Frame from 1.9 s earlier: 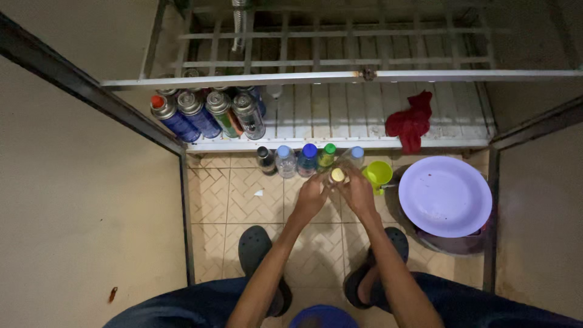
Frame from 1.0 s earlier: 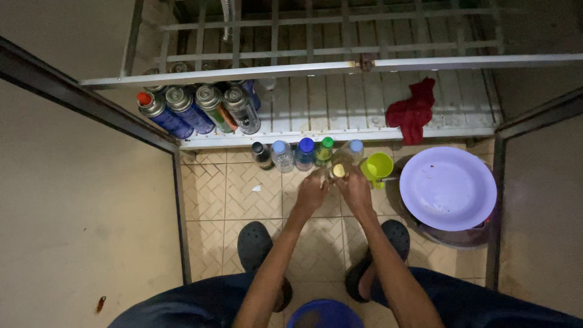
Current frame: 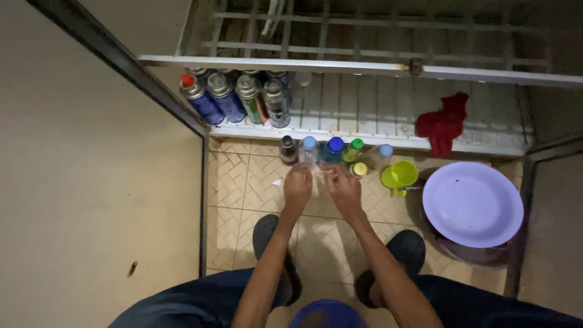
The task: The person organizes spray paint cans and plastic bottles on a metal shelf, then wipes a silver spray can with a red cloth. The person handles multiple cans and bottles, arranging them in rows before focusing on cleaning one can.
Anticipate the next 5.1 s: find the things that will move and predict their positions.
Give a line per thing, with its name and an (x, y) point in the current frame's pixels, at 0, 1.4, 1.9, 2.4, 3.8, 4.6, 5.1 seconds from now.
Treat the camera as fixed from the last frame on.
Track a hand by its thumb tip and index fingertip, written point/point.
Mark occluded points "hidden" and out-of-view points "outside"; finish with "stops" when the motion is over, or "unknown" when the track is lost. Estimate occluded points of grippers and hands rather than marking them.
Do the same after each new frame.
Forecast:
dark bottle with black cap: (288, 149) (284, 175) (319, 179) (341, 173) stops
left hand: (309, 171)/(310, 166) (283, 180)/(282, 169) (320, 181)/(317, 171) (338, 176)/(336, 170) (306, 99)/(301, 96) (304, 96)/(303, 94) (304, 105)/(304, 104)
right hand: (329, 176)/(329, 170) (282, 187)/(287, 167) (321, 184)/(322, 171) (341, 180)/(344, 164) (311, 98)/(314, 85) (300, 99)/(309, 83) (308, 105)/(311, 94)

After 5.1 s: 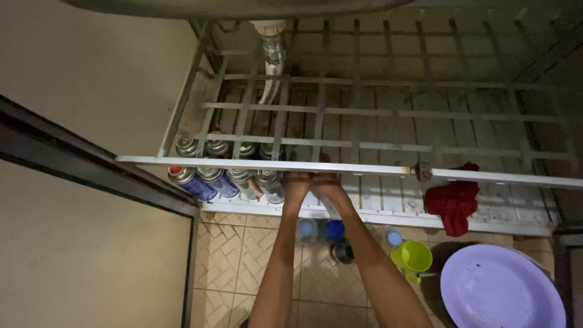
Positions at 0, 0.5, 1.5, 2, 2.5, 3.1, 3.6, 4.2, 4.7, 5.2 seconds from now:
clear bottle with white cap: hidden (327, 173) (334, 290) (322, 266) (320, 259) (320, 255) (319, 259) (320, 274) stops
left hand: (305, 170)/(306, 168) (321, 183)/(318, 169) (321, 281)/(321, 270) (315, 264)/(314, 251) (316, 262)/(320, 250) (320, 267)/(315, 251) (323, 269)/(315, 250) (280, 273)/(273, 262) (275, 259)/(265, 246) (275, 235)/(265, 218)
right hand: (309, 169)/(313, 157) (325, 183)/(336, 166) (328, 298)/(343, 281) (325, 280)/(330, 261) (325, 272)/(330, 250) (321, 280)/(325, 253) (321, 281)/(324, 253) (303, 289)/(300, 272) (302, 277)/(296, 261) (301, 255)/(299, 239)

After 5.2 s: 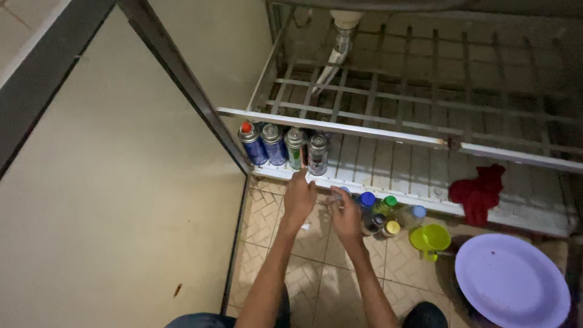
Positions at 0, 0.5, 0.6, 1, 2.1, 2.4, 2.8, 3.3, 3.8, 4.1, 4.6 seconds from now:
silver and black spray can: (318, 155) (318, 155) (318, 155) (316, 155) (316, 173) (313, 188) (316, 189) (317, 189) (315, 190) (317, 194) (317, 194)
green-labelled spray can: (296, 149) (296, 149) (296, 149) (296, 149) (296, 149) (296, 149) (296, 149) (296, 149) (296, 149) (296, 149) (292, 137)
left hand: (312, 183)/(305, 169) (306, 160)/(299, 151) (307, 162)/(299, 149) (309, 165)/(301, 148) (317, 166)/(309, 157) (311, 175)/(306, 168) (313, 187)/(311, 180) (319, 197)/(317, 186) (310, 180)/(305, 171) (291, 161)/(280, 149) (293, 152)/(282, 134)
right hand: (332, 200)/(332, 187) (338, 181)/(341, 170) (335, 176)/(335, 167) (326, 166)/(338, 152) (319, 168)/(328, 153) (315, 180)/(323, 165) (321, 190)/(323, 176) (326, 189)/(324, 181) (316, 183)/(321, 168) (306, 162)/(313, 151) (299, 149)/(310, 130)

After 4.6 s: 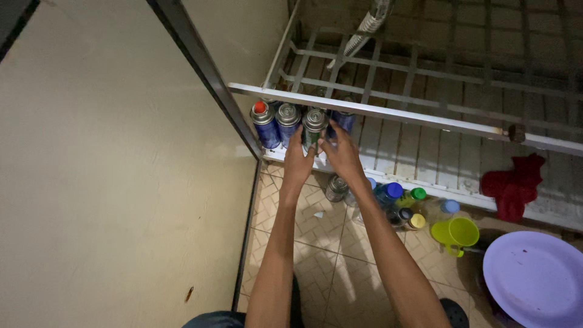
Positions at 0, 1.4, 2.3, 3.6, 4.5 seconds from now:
green-labelled spray can: (313, 128) (327, 165) (315, 188) (319, 195) (319, 195)
blue spray can: (289, 124) (289, 124) (289, 124) (289, 124) (296, 135)
left hand: (314, 145)/(301, 124) (323, 161)/(314, 147) (316, 190)/(314, 178) (288, 153)/(279, 140) (291, 145)/(281, 122)
right hand: (320, 141)/(333, 120) (329, 166)/(338, 147) (320, 191)/(322, 176) (312, 170)/(313, 149) (298, 145)/(310, 110)

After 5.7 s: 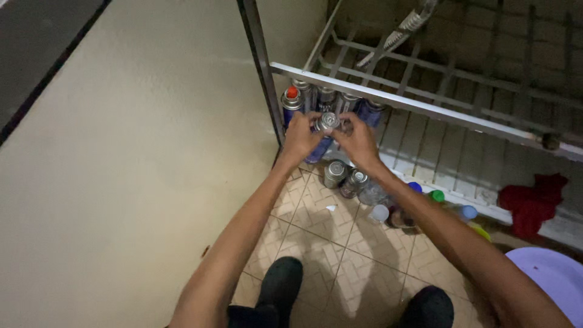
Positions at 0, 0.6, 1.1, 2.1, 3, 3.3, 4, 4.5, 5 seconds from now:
blue spray can: (322, 137) (316, 157) (314, 160) stops
blue spray can with red cap: (291, 107) (291, 107) (291, 107) (291, 107) (290, 100) (293, 104) (299, 107) (307, 115) (302, 140)
left hand: (330, 130)/(321, 113) (313, 153)/(308, 141) (315, 161)/(314, 155) (315, 169)/(309, 144) (304, 117)/(288, 94) (303, 115)/(282, 92) (302, 112)/(287, 97) (304, 108)/(296, 99) (302, 124)/(300, 121)
right hand: (328, 132)/(335, 120) (318, 152)/(325, 139) (318, 160)/(319, 147) (315, 162)/(319, 154) (313, 118)/(312, 114) (301, 116)/(306, 94) (309, 116)/(312, 95) (306, 113)/(316, 105) (302, 130)/(308, 117)

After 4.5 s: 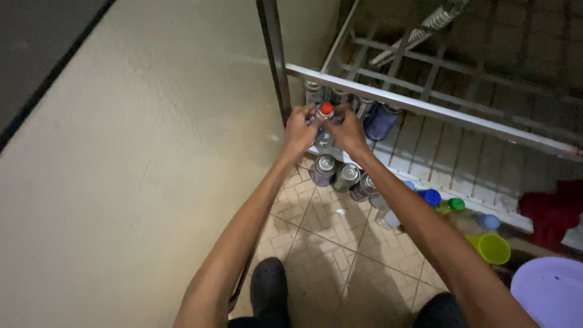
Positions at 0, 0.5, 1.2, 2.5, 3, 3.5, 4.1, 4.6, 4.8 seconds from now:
blue spray can with red cap: (323, 122) (317, 148) (310, 155) (308, 159) (303, 160) stops
blue spray can: (382, 122) (382, 122) (382, 122) (382, 122) (382, 122) (389, 127) (393, 128) (390, 140) (386, 145)
left hand: (322, 117)/(313, 106) (319, 133)/(316, 130) (308, 159)/(309, 154) (311, 160)/(306, 148) (342, 142)/(338, 128) (382, 128)/(381, 115) (387, 128)/(387, 120) (389, 134)/(384, 119) (384, 135)/(382, 119)
right hand: (323, 122)/(334, 112) (319, 140)/(325, 126) (308, 160)/(312, 145) (311, 161)/(311, 148) (362, 147)/(361, 144) (396, 135)/(408, 129) (390, 131)/(395, 125) (390, 136)/(401, 124) (388, 138)/(396, 135)

